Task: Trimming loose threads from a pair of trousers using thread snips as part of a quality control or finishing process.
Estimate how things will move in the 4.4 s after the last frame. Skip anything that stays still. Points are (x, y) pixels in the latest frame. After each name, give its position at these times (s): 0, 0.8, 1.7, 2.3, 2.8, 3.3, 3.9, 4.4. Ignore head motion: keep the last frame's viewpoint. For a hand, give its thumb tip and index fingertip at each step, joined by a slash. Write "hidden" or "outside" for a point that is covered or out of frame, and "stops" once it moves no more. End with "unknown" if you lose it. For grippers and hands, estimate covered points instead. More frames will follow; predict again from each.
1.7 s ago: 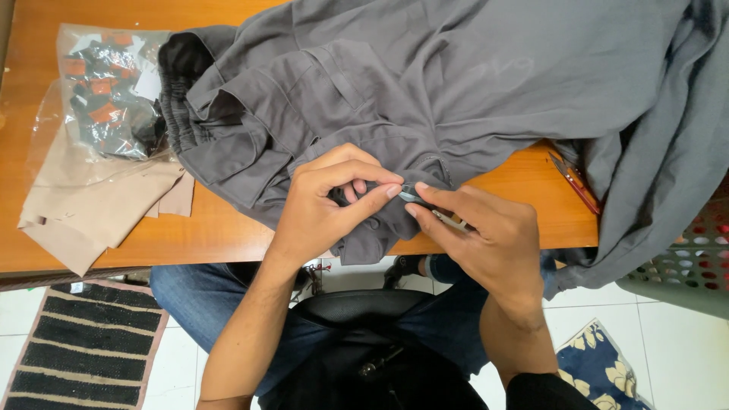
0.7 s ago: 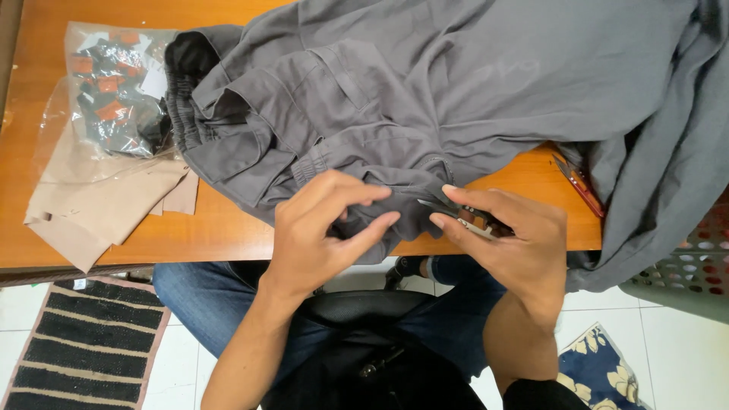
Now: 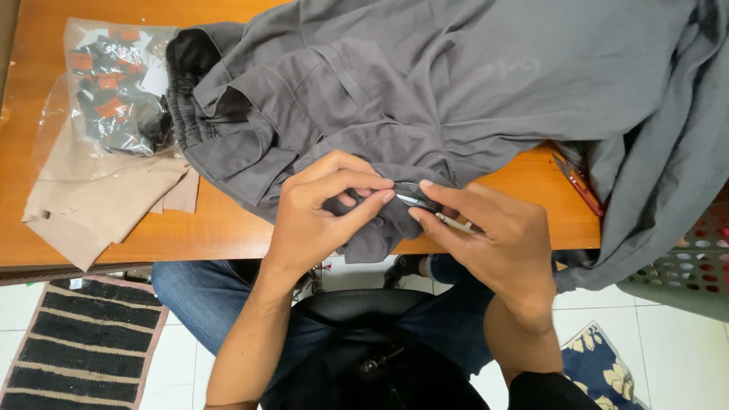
black and silver thread snips: (431, 205) (425, 202) (458, 192) (449, 191) (431, 197) (428, 200) (433, 194) (483, 188)
left hand: (388, 195)/(391, 186) (388, 196)/(391, 188) (374, 208)/(370, 199) (390, 189)/(393, 186) (382, 187)/(383, 186) (382, 189)/(382, 188) (374, 182)/(371, 188) (396, 203)/(392, 185)
right hand: (421, 207)/(426, 191) (414, 201)/(416, 194) (415, 203)/(435, 165) (419, 204)/(436, 158) (413, 210)/(420, 185) (408, 202)/(414, 190) (416, 198)/(423, 183) (435, 205)/(452, 173)

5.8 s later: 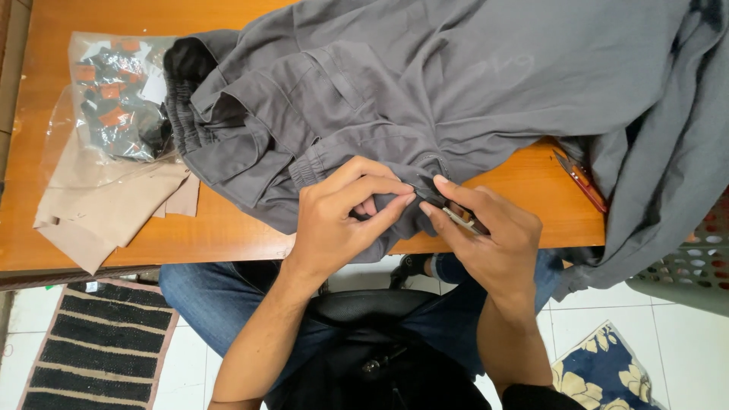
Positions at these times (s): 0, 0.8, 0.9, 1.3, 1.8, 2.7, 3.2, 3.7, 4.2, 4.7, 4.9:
black and silver thread snips: (450, 210) (439, 219) (438, 218) (435, 214) (436, 213) (435, 214) (434, 215) (495, 196) (468, 195) (452, 187) (448, 191)
left hand: (407, 193)/(406, 194) (392, 202)/(388, 200) (393, 201)/(389, 201) (392, 201)/(388, 202) (391, 200)/(387, 203) (390, 200)/(386, 204) (391, 201)/(386, 205) (400, 237)/(397, 242) (392, 194)/(396, 165) (393, 186)/(402, 173) (399, 194)/(403, 179)
right hand: (426, 199)/(434, 183) (434, 223)/(436, 201) (429, 231)/(432, 205) (414, 215)/(423, 192) (423, 206)/(427, 192) (415, 214)/(426, 193) (416, 211)/(423, 197) (458, 195)/(476, 166) (428, 195)/(440, 186) (417, 187)/(423, 174) (419, 191)/(421, 179)

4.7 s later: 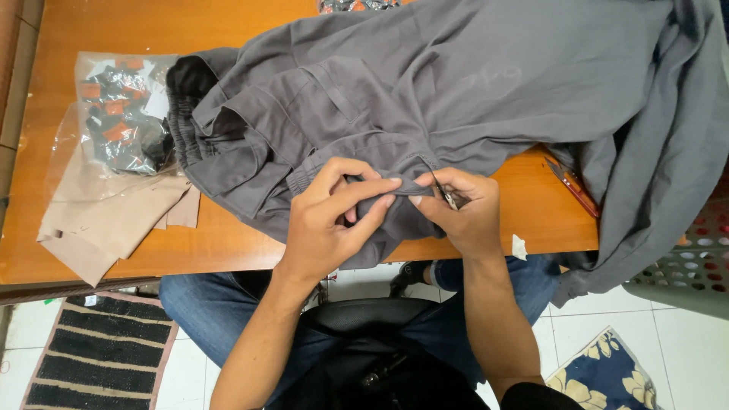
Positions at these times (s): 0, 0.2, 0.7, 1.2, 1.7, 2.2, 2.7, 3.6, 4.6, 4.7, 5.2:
black and silver thread snips: (447, 195) (443, 199) (438, 206) (471, 218) (445, 216) (447, 221) (446, 244) (451, 241) (426, 232) stops
left hand: (388, 195)/(396, 182) (394, 203)/(397, 188) (403, 207)/(404, 201) (405, 215)/(405, 209) (406, 209)/(405, 212) (400, 216)/(403, 217) (405, 217)/(405, 217) (395, 218)/(394, 219) (387, 222)/(386, 223) stops
right hand: (412, 196)/(418, 183) (414, 199)/(416, 188) (414, 204)/(411, 195) (436, 224)/(445, 198) (416, 211)/(414, 203) (416, 219)/(417, 200) (423, 236)/(438, 218) (425, 227)/(439, 208) (411, 226)/(422, 218) (410, 225)/(421, 216) (407, 218)/(415, 213)

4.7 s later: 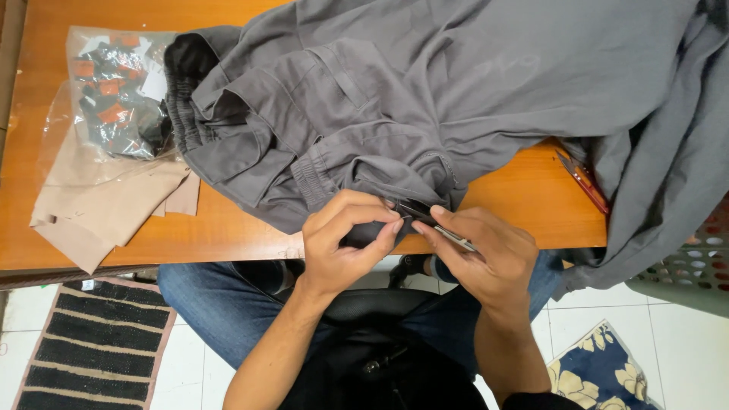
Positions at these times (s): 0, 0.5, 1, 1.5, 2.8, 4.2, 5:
black and silver thread snips: (436, 225) (433, 222) (426, 218) (424, 216) (476, 206) (471, 232) (463, 225)
left hand: (397, 216)/(396, 217) (400, 218)/(399, 219) (401, 218)/(400, 219) (402, 219)/(401, 220) (411, 203)/(409, 182) (421, 212)/(428, 216) (418, 213)/(424, 216)
right hand: (419, 220)/(433, 210) (417, 212)/(427, 207) (414, 209)/(420, 207) (416, 206)/(419, 208) (439, 192)/(443, 193) (449, 221)/(471, 202) (438, 209)/(451, 202)

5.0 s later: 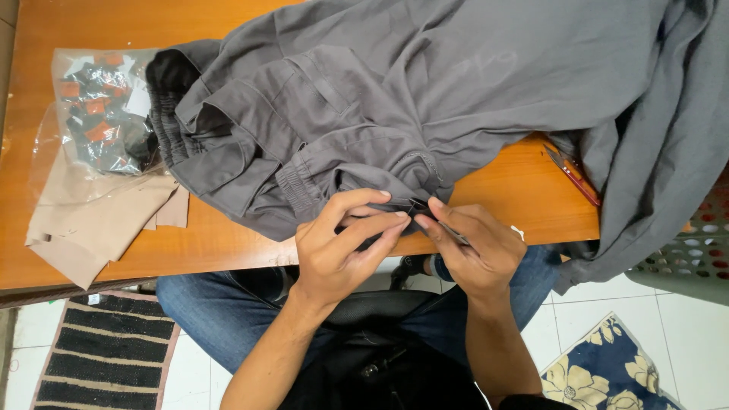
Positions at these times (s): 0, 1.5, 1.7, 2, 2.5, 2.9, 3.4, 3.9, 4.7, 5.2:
gray trousers: (421, 125) (478, 83) (478, 77) (417, 120) (409, 92) (405, 70) (406, 67) (406, 61) (425, 52) (426, 57)
black and silver thread snips: (443, 224) (495, 65) (510, 47) (422, 178) (405, 120) (419, 115) (436, 139) (436, 93) (476, 58) (450, 67)
left hand: (397, 214)/(402, 217) (365, 17)/(350, 33) (351, 37)/(359, 19) (363, 192)/(360, 186) (355, 133)/(346, 120) (365, 109)/(350, 97) (357, 122)/(345, 110) (353, 101)/(331, 93) (327, 74)/(316, 70) (349, 89)/(357, 39)
right hand: (419, 209)/(430, 202) (403, 93)/(484, 74) (404, 84)/(493, 66) (373, 204)/(416, 184) (384, 120)/(403, 122) (384, 96)/(415, 108) (382, 119)/(423, 134) (390, 95)/(426, 95) (411, 72)/(460, 63) (405, 91)/(442, 73)

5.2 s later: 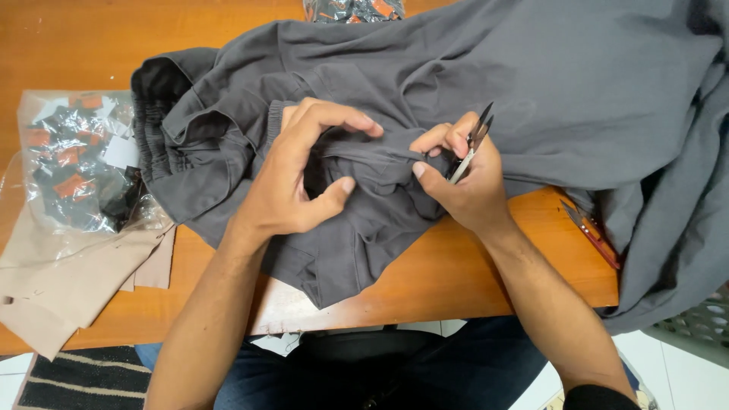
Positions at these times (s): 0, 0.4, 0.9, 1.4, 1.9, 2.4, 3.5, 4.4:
black and silver thread snips: (472, 146) (474, 155) (474, 150) (480, 144) (467, 153) (471, 150) (467, 157) (468, 162)
left hand: (357, 179)/(368, 125) (384, 182)/(379, 155) (376, 179)/(382, 149) (380, 188)/(383, 147) (391, 180)/(388, 165) (400, 179)/(392, 158) (362, 213)/(300, 231) (383, 185)/(386, 178)
right hand: (419, 166)/(462, 153) (415, 172)/(463, 159) (419, 168)/(463, 161) (421, 182)/(466, 158) (410, 184)/(455, 163) (412, 181)/(461, 158) (408, 188)/(458, 164) (411, 177)/(458, 168)

